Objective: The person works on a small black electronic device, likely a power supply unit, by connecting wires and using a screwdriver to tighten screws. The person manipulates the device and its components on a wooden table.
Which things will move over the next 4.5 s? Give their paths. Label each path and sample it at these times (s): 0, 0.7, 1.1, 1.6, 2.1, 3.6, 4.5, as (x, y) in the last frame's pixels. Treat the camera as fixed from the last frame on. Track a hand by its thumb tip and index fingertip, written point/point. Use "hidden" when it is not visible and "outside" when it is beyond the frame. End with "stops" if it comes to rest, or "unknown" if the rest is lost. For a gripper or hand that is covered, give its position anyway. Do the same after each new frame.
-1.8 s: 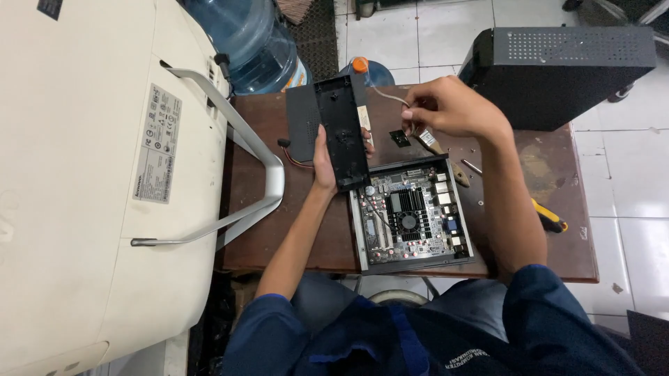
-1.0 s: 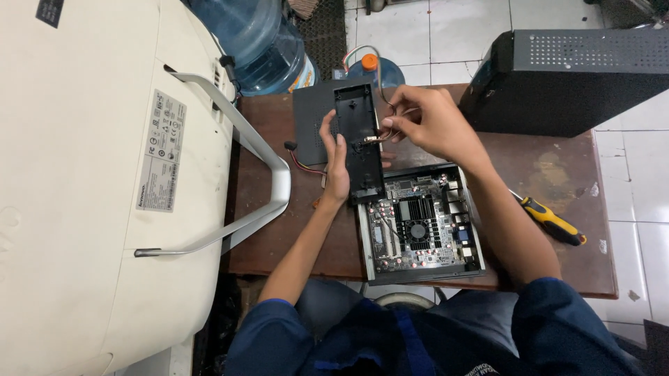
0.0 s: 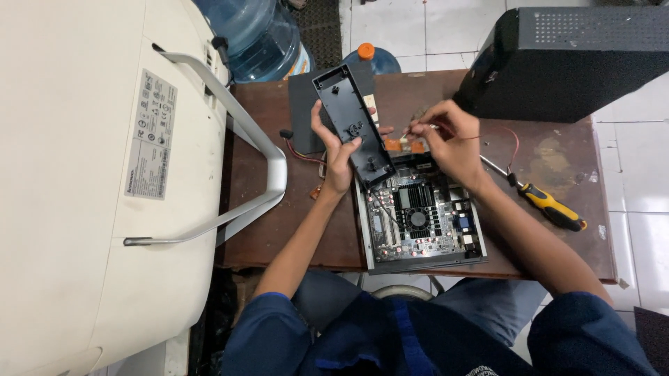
black plastic front panel: (353, 125) (367, 133) (382, 138) (386, 135) (384, 130) (383, 144) (378, 143)
small circuit board with cable: (403, 146) (395, 152) (393, 156) (392, 163) (406, 167) (395, 166) (332, 160)
left hand: (354, 137)/(313, 101) (378, 152)/(342, 100) (378, 160)/(365, 104) (377, 151)/(387, 125) (384, 157)/(389, 124) (391, 159)/(389, 160) (323, 150)/(329, 146)
right hand: (409, 125)/(420, 122) (405, 147)/(416, 152) (403, 155)/(416, 162) (402, 165)/(416, 172) (412, 152)/(429, 157) (403, 175)/(406, 134) (409, 171)/(412, 117)

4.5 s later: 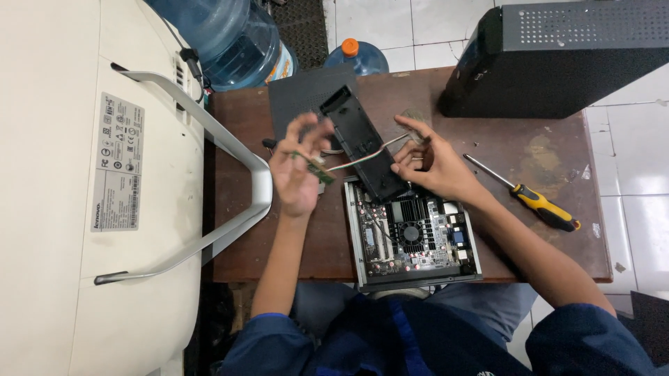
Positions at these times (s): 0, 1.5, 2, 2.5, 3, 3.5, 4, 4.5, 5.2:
small circuit board with cable: (315, 168) (370, 167) (369, 168) (369, 174) (380, 172) (379, 171) (376, 173) (388, 169) (387, 165)
left hand: (305, 158)/(311, 154) (370, 182)/(380, 163) (361, 189)/(379, 168) (376, 203)/(384, 163) (395, 198)/(393, 156) (395, 198)/(382, 173) (377, 193)/(382, 171) (393, 189)/(390, 162) (392, 184)/(389, 156)
right hand: (397, 172)/(398, 115) (397, 170)/(395, 124) stops

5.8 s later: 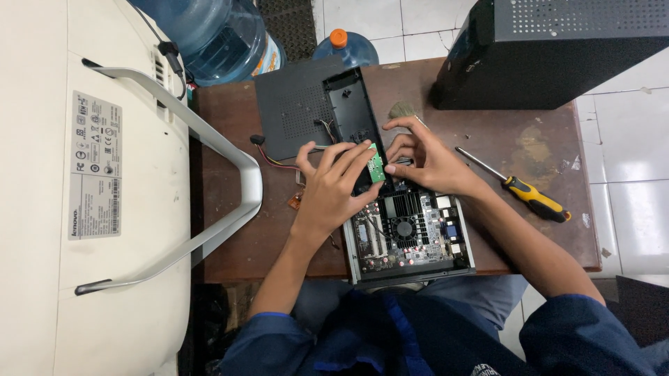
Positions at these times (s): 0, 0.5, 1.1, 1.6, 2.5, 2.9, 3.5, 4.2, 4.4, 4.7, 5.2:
left hand: (379, 179)/(375, 151) (377, 179)/(380, 144) (369, 180)/(382, 150) (362, 167)/(373, 172) (377, 169)/(377, 158) (386, 168)/(358, 144) (390, 174)/(364, 139) (386, 175)/(366, 134) (385, 175)/(369, 135) stops
right hand: (389, 170)/(385, 125) (389, 167)/(386, 123) (390, 166)/(386, 120) (390, 165)/(386, 122) (390, 167)/(386, 121) (390, 163)/(390, 117) (390, 162)/(391, 115) (389, 163)/(392, 115) (390, 162)/(392, 114) (391, 163)/(391, 116) (394, 162)/(386, 120)

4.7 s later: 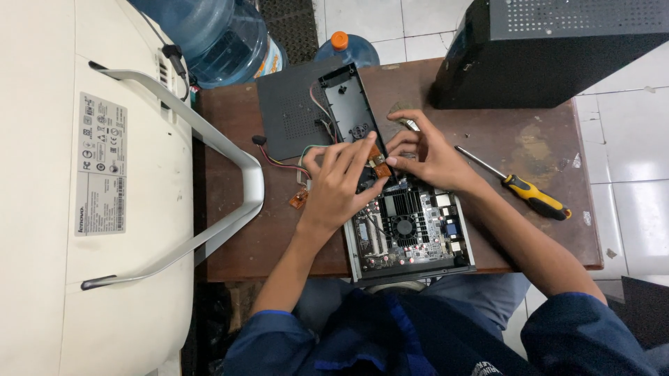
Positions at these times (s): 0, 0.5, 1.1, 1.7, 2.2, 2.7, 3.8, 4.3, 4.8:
black plastic front panel: (356, 126) (350, 134) (346, 133) (350, 138) (350, 135) (368, 121) (371, 130) (376, 134) (385, 131)
small circuit board with cable: (378, 161) (379, 162) (378, 161) (380, 162) (378, 161) (385, 162) (386, 165) (391, 171) (392, 170)
left hand: (384, 177)/(375, 135) (385, 177)/(373, 135) (387, 174)/(370, 134) (393, 175)/(375, 138) (390, 177)/(374, 143) (391, 182)/(387, 158) (395, 183)/(389, 166) (401, 187)/(394, 173) (398, 189)/(397, 171)
right hand: (390, 162)/(390, 115) (393, 160)/(385, 120) (393, 169)/(385, 119) (398, 166)/(386, 118) (395, 170)/(387, 117) (395, 187)/(382, 137) (402, 191)/(390, 123) (403, 196)/(387, 131) (400, 200)/(387, 122)

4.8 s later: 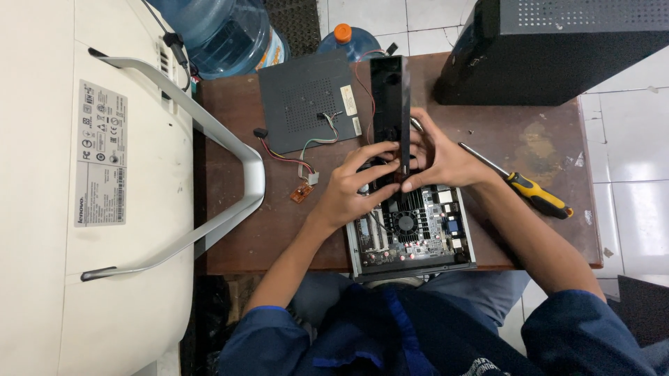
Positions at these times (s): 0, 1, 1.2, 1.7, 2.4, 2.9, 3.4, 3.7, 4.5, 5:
black plastic front panel: (390, 123) (387, 123) (387, 123) (387, 124) (387, 123) (399, 119) (412, 117) (411, 118) (414, 116) (410, 120)
small circuit board with cable: (396, 163) (394, 162) (393, 162) (392, 161) (391, 162) (399, 161) (403, 161) (401, 159) (393, 152) (386, 151)
left hand: (401, 183)/(401, 165) (391, 171)/(397, 162) (389, 169)/(394, 161) (388, 167)/(393, 158) (385, 170)/(385, 145) (382, 164)/(383, 143) (390, 170)/(376, 126) (388, 166)/(375, 125) (383, 161)/(369, 133) (379, 158)/(373, 135)
right hand: (403, 194)/(392, 115) (398, 194)/(390, 116) (397, 195)/(389, 114) (395, 194)/(388, 116) (394, 193)/(384, 114) (400, 184)/(391, 114) (402, 181)/(392, 123) (402, 181)/(393, 122) (396, 173)/(395, 114) (400, 148)/(407, 107)

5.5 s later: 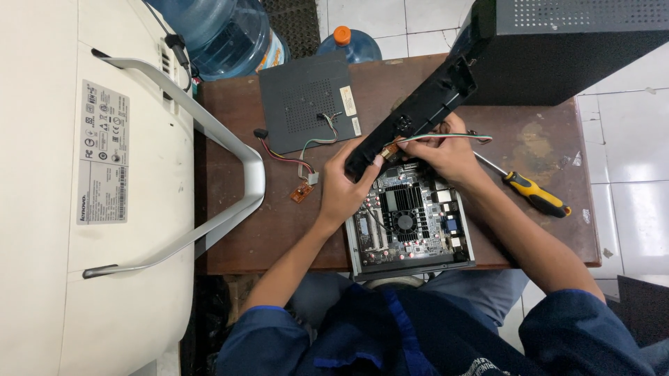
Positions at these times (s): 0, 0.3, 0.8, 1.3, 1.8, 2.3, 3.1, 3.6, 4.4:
black plastic front panel: (411, 119) (405, 117) (362, 97) (364, 98) (363, 99) (359, 99) (362, 102) stops
small circuit board with cable: (390, 150) (383, 150) (345, 130) (347, 129) (346, 131) (345, 128) (347, 130) stops
yellow and black screwdriver: (522, 184) (522, 184) (522, 184) (522, 184) (520, 188) (539, 187) (535, 185) stops
left hand: (380, 157)/(378, 137) (375, 155)/(372, 140) (337, 138)/(336, 135) (338, 140)/(336, 138) (338, 140)/(332, 142) (336, 139)/(328, 144) (338, 141)/(327, 144) (338, 140)/(330, 143) (340, 141)/(335, 137)
right hand: (405, 144)/(412, 117) (404, 145)/(412, 121) (432, 127)/(424, 91) (506, 104)/(507, 96) (528, 212)/(538, 181) (552, 205)/(562, 188) (546, 205)/(558, 185) (554, 203)/(559, 183) (552, 202)/(558, 182)

